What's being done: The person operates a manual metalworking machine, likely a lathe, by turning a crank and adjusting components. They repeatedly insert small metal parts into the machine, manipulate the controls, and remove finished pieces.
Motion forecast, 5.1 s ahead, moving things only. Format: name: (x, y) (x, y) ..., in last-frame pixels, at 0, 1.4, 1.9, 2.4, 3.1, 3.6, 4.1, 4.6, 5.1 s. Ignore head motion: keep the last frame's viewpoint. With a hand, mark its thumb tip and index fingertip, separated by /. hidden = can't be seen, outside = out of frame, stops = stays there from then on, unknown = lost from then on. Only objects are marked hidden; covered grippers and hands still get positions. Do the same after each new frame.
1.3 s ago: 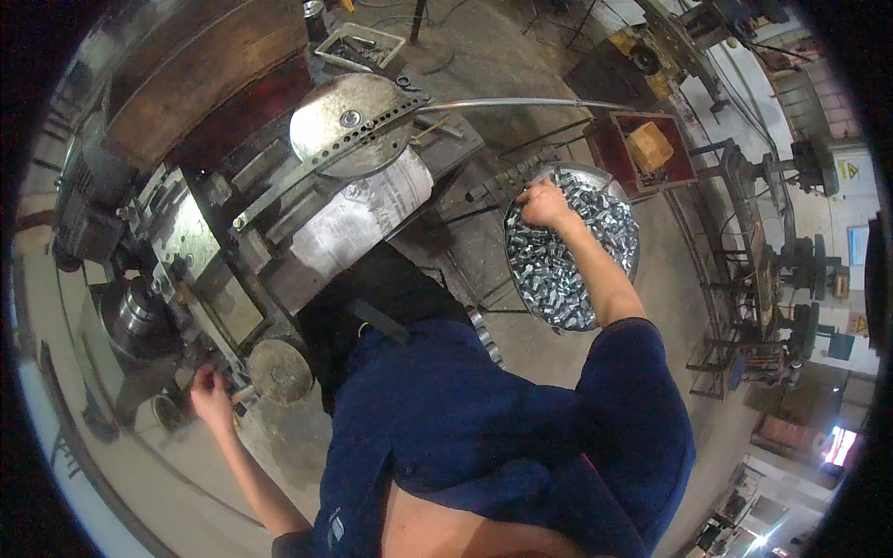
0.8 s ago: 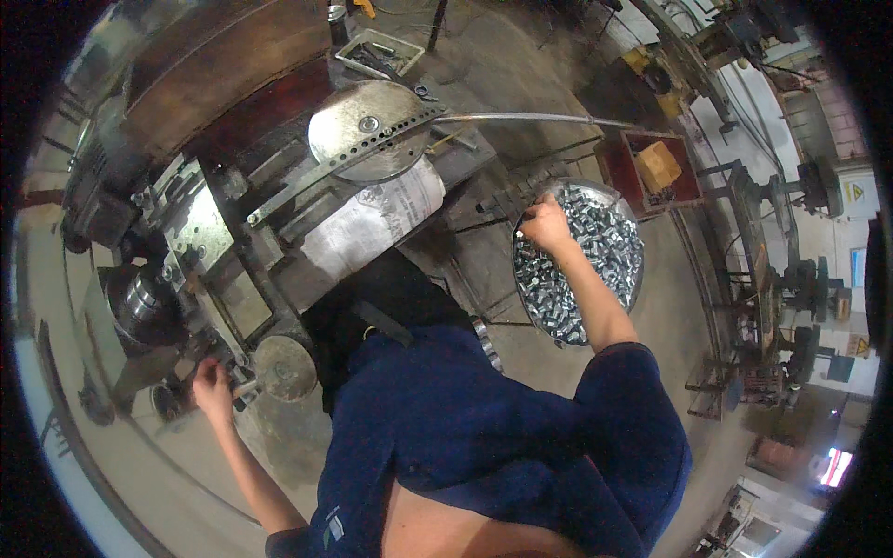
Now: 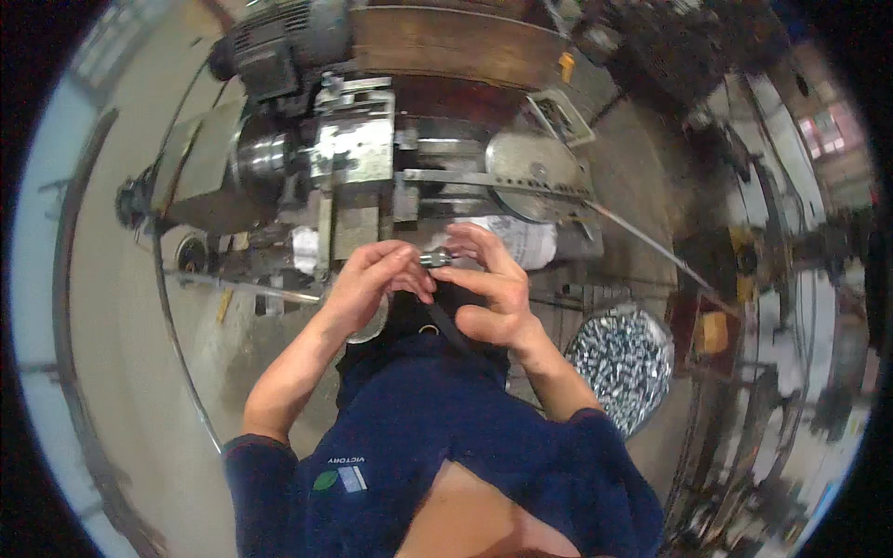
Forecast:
small silver metal fitting: (435, 258) (314, 148) (310, 149) (316, 150) (324, 150) (304, 152) stops
long curved steel lever: (170, 328) (152, 341) (166, 338) (165, 366) (114, 349) (110, 337) stops
straight steel lever with small round hub: (265, 290) (265, 290) (265, 290) (265, 290) (265, 290) (265, 290) (255, 285) (250, 292) (246, 292)
steel lever with large round disc: (656, 244) (656, 244) (656, 244) (656, 244) (656, 244) (656, 244) (648, 244) (602, 290) (602, 282)
steel tool holder carriage: (354, 144) (354, 144) (354, 144) (354, 144) (354, 144) (354, 144) (357, 139) (334, 137) (335, 137)
left hand: (407, 250)/(424, 261) (179, 316)/(165, 297) (205, 361)/(191, 364) (209, 392)/(197, 387) (146, 372)/(142, 364) (268, 311)/(259, 301) (208, 283)/(214, 284) (210, 265)/(205, 267) (211, 265)/(209, 267)
right hand: (467, 313)/(444, 271) (328, 168)/(327, 164) (327, 162)/(328, 158) (310, 166)/(316, 157) (324, 167)/(322, 155) (594, 223)/(590, 209) (648, 259)/(657, 247) (604, 323)/(610, 322) (609, 315)/(617, 312)

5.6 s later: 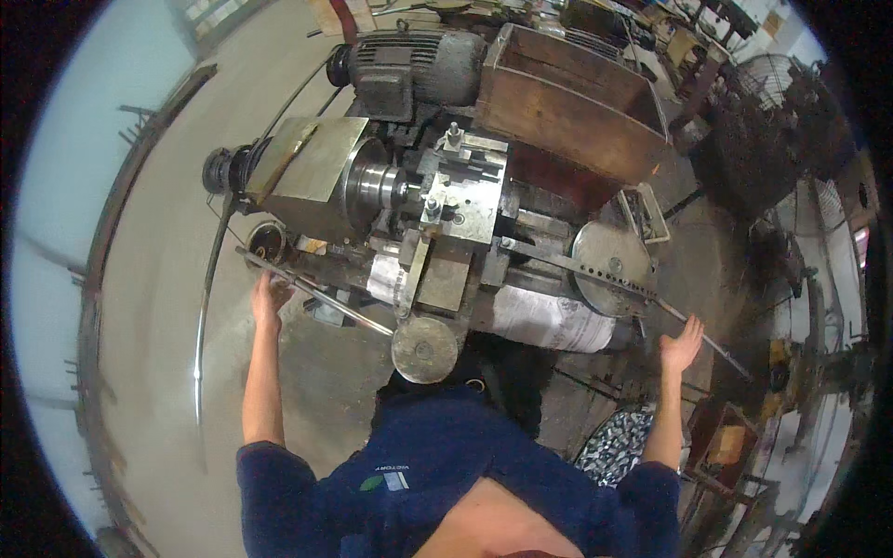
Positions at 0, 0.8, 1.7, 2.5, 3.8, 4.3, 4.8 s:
small silver metal fitting: (405, 188) (405, 188) hidden (409, 188) (458, 289) (613, 97) hidden
long curved steel lever: (204, 307) (204, 307) (186, 317) (216, 304) (233, 301) stops
straight steel lever with small round hub: (315, 293) (354, 317) stops
left hand: (275, 274)/(278, 275) (323, 315)/(315, 308) (194, 330)/(189, 337) (248, 326)/(233, 309) (439, 283)/(451, 273) (353, 280)/(353, 263) (352, 284)/(348, 269)
right hand: (669, 333)/(693, 315) (618, 310)/(619, 286) (405, 207)/(407, 199) (425, 231)/(413, 208) (474, 336)/(454, 304) (598, 120)/(603, 99) (682, 326)/(690, 308)

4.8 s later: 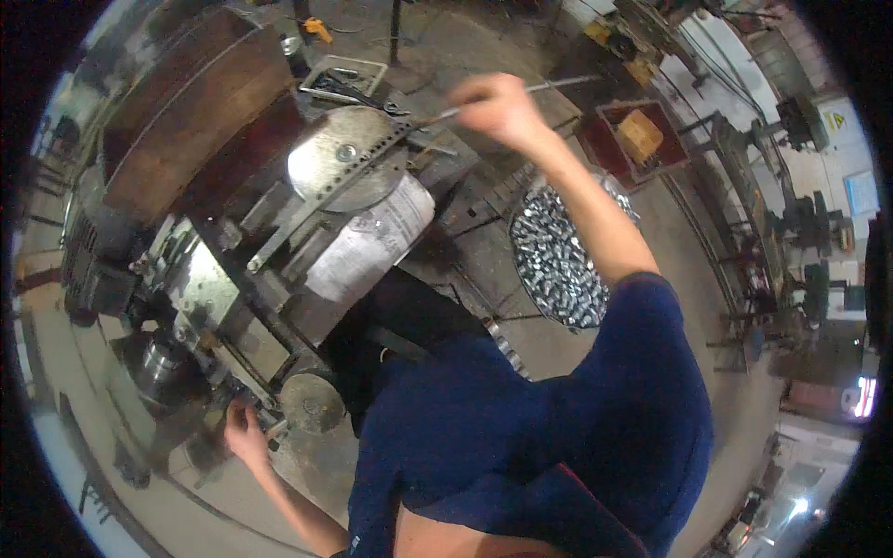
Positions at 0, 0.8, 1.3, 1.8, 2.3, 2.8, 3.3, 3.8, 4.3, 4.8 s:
small silver metal fitting: hidden hidden hidden (494, 192) (174, 329) (174, 329) (174, 328) (173, 327) (174, 317) (175, 315)
long curved steel lever: (223, 513) (223, 513) (223, 513) (223, 513) (239, 537) (241, 526) (240, 523) (247, 552) (260, 545) (232, 544)
left hand: (249, 408)/(237, 402) (242, 405)/(235, 401) (239, 404)/(234, 401) (248, 400)/(244, 397) (239, 519)/(227, 517) (284, 518)/(280, 526) (284, 536)/(279, 537) (271, 551)/(269, 550) (311, 538)/(307, 538) outside
right hand: (459, 119)/(451, 97) (523, 208)/(529, 201) (517, 202)/(523, 195) (511, 182)/(497, 196) (196, 327)/(191, 325) (184, 333)/(184, 321) (169, 337)/(175, 324) (160, 330)/(165, 321) (150, 324)/(157, 323) (163, 318)/(165, 317)

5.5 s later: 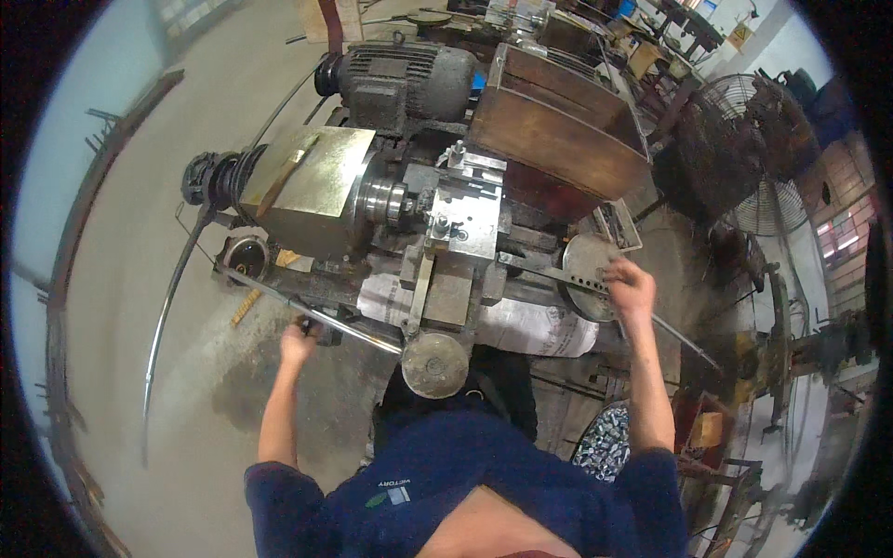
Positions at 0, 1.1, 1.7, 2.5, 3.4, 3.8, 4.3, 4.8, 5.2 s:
long curved steel lever: (165, 310) (165, 310) (165, 310) (165, 310) (165, 310) (181, 332) (172, 318) (183, 350) (220, 349)
steel lever with large round disc: (678, 335) (622, 378) (617, 377) (680, 337) stops
left hand: (300, 337)/(293, 327) (269, 275)/(261, 278) (267, 277)/(256, 277) (304, 329)/(290, 325) (218, 323)/(210, 311) (182, 377)/(174, 377) (170, 368)/(167, 370) (189, 384)/(184, 388) (237, 396)/(232, 403)
right hand: (610, 279)/(604, 267) (620, 407)/(626, 405) (614, 409)/(621, 405) (611, 368)/(625, 349) (511, 234)/(502, 209) (421, 219)/(423, 211) (414, 222)/(415, 217) (404, 222)/(402, 215) (411, 217)/(414, 209)

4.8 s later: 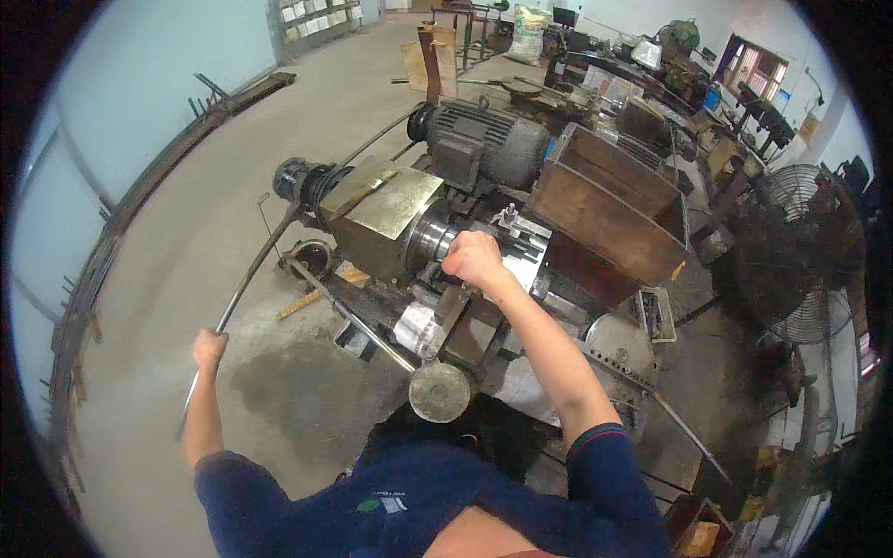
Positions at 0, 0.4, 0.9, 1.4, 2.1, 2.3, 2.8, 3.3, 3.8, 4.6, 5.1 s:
small silver metal fitting: hidden hidden (455, 283) (485, 325) (492, 321) (582, 237) hidden hidden hidden hidden hidden
long curved steel lever: (230, 307) (264, 317) (271, 309) (271, 309) (271, 309) (271, 309) (271, 309) (271, 309) (271, 309) (274, 290) (268, 307)
left hand: (223, 337)/(217, 339) (262, 362)/(255, 366) (419, 284)/(415, 281) (474, 308)/(481, 342) (474, 308)/(486, 336) (419, 315)/(424, 316) (383, 317)/(385, 308) (382, 311)/(382, 303) (395, 317)/(394, 311) (278, 295)/(276, 286) (266, 349)/(253, 352)
right hand: (454, 264)/(454, 258) (460, 261)/(465, 256) (469, 320)/(461, 298) (487, 360)/(478, 338) (494, 354)/(487, 328) (572, 277)/(574, 244) (649, 252)/(658, 232) (629, 515)/(635, 507) (614, 503)/(624, 502) (484, 281)/(478, 263) (474, 277)/(465, 265)

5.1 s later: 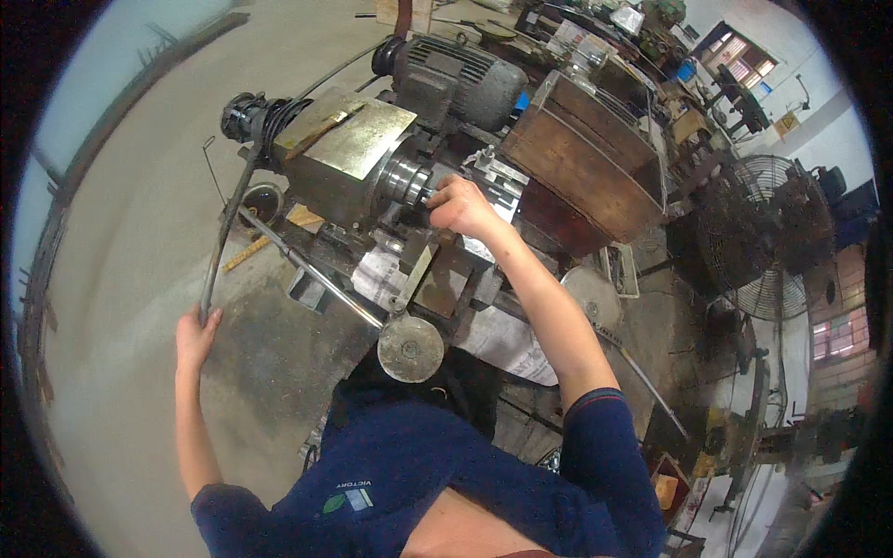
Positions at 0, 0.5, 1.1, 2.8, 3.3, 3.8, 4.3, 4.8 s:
long curved steel lever: (214, 265) (206, 290) (161, 247) (180, 259) stops
steel lever with large round disc: (652, 391) (652, 391) (652, 391) (593, 415) (643, 391) (660, 378) stops
steel tool holder carriage: (494, 198) (494, 198) (494, 198) (484, 209) (478, 210) stops
left hand: (215, 313)/(202, 317) (209, 337)/(198, 335) (141, 277)/(139, 271) (281, 225)/(273, 227) (281, 230)/(276, 226) (302, 288)/(295, 286) (301, 296)/(292, 285) (176, 278)/(166, 266)
right hand: (440, 220)/(430, 207) (426, 191)/(434, 189) (443, 194)/(449, 193) (580, 443)/(583, 444) (636, 394)/(653, 386) (587, 395)/(599, 382) (606, 340)/(611, 322) (512, 221)/(499, 186)

